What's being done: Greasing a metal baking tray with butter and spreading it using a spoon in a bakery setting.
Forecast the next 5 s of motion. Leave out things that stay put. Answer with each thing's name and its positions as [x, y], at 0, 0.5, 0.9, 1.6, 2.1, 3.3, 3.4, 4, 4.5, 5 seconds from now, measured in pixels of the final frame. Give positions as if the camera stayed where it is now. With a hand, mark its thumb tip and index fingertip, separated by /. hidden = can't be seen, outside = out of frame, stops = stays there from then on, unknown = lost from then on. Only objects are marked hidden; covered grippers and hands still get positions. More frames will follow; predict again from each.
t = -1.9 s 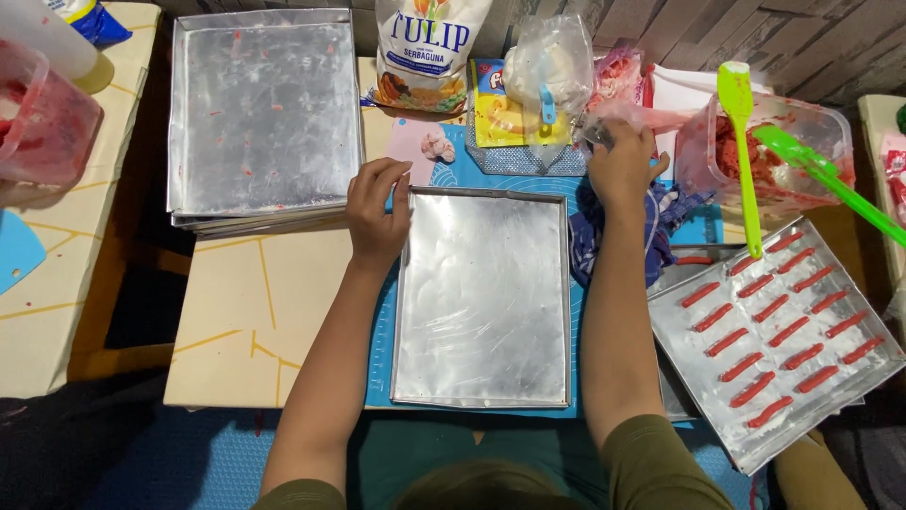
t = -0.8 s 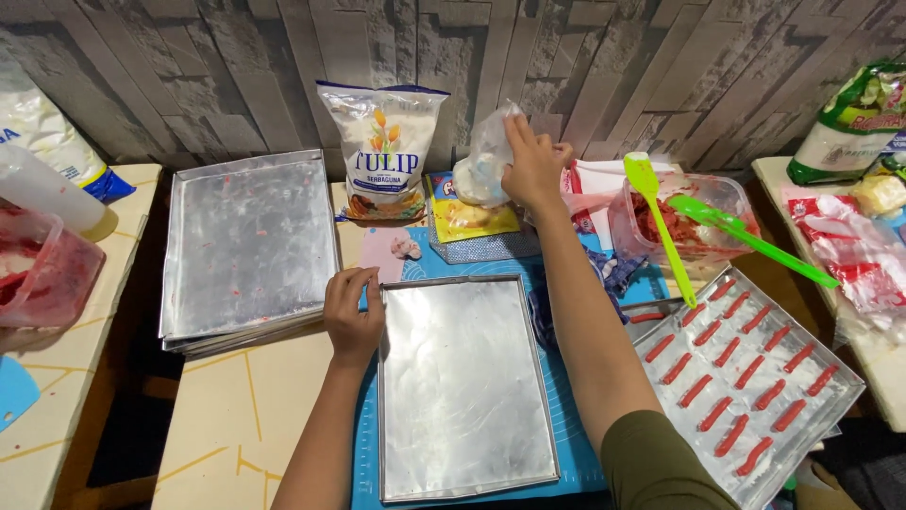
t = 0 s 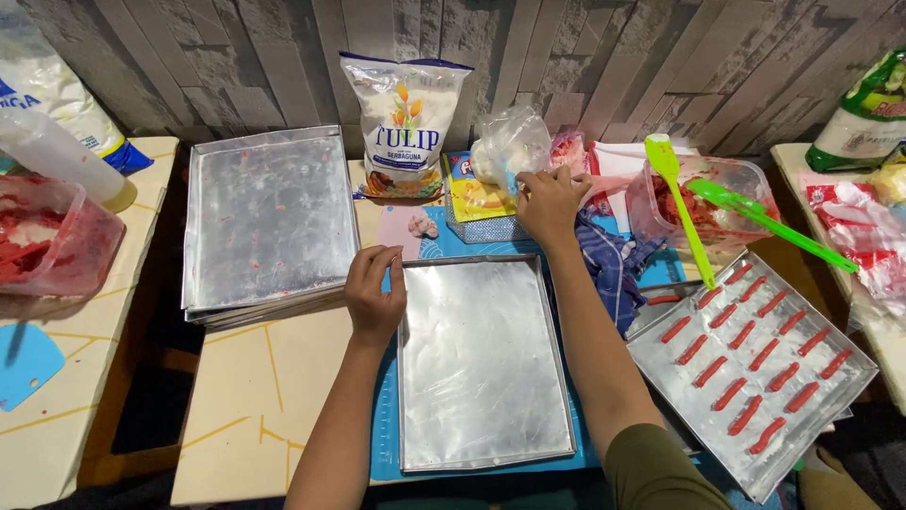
small blue plastic spoon: [510, 177] [519, 173] [534, 160] [527, 164] [526, 167] [537, 173] [530, 180] [494, 301] [487, 301] [471, 301]
left hand: [396, 254]/[403, 249] [403, 256]/[409, 250] [405, 255]/[410, 251] [411, 261]/[423, 259] [406, 262]/[422, 263] [393, 262]/[409, 251] [392, 263]/[408, 250] [385, 265]/[403, 250] stops
right hand: [520, 190]/[517, 178] [521, 182]/[524, 175] [543, 170]/[546, 171] [535, 173]/[539, 174] [539, 176]/[541, 178] [578, 177]/[572, 186] [573, 182]/[569, 192] [516, 280]/[517, 282] [510, 275]/[501, 260] [503, 283]/[504, 276]

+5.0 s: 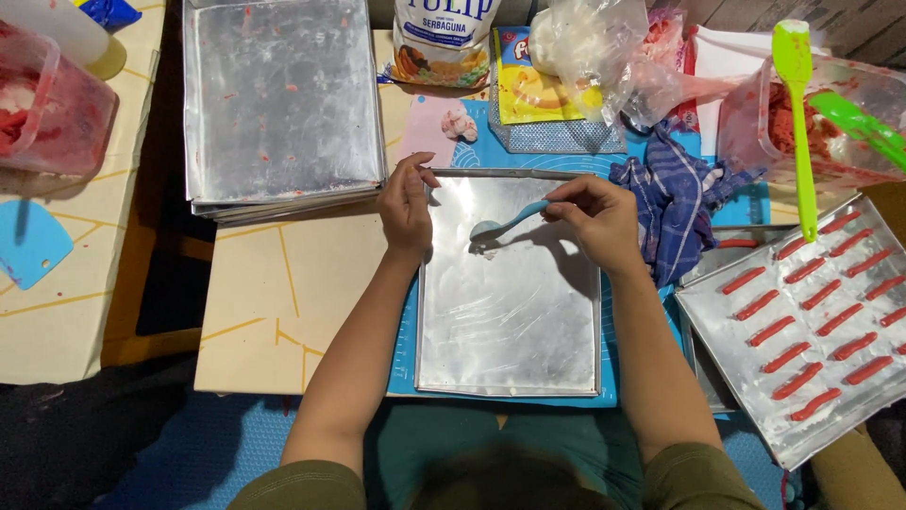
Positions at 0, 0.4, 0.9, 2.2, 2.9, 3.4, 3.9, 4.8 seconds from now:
small blue plastic spoon: [510, 222] [510, 203] [523, 199] [484, 227] [480, 210] [565, 265] [544, 268] [503, 243]
left hand: [408, 170]/[435, 156] [408, 166]/[424, 171] [414, 168]/[431, 198] [380, 168]/[423, 185] [392, 173]/[430, 191] [399, 171]/[434, 192] stops
right hand: [549, 205]/[552, 197] [552, 200]/[556, 193] [552, 205]/[552, 191] [519, 234]/[515, 217] [514, 219]/[514, 207] [598, 239]/[593, 229] [575, 244]/[573, 236] [543, 224]/[527, 222]

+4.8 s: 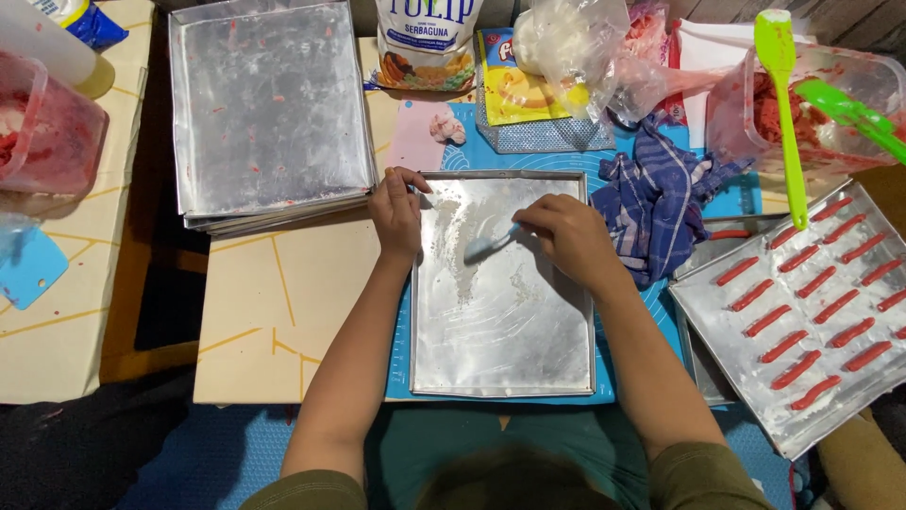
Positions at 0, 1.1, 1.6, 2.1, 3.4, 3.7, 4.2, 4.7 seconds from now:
small blue plastic spoon: [494, 244] [510, 225] [501, 220] [471, 307] [462, 318] [495, 250] [500, 263] [484, 295]
right hand: [533, 223]/[516, 221] [536, 239]/[528, 224] [535, 235]/[526, 219] [508, 300]/[489, 288] [501, 308]/[474, 299] [527, 258]/[517, 239] [528, 265]/[518, 248] [516, 292]/[501, 278]

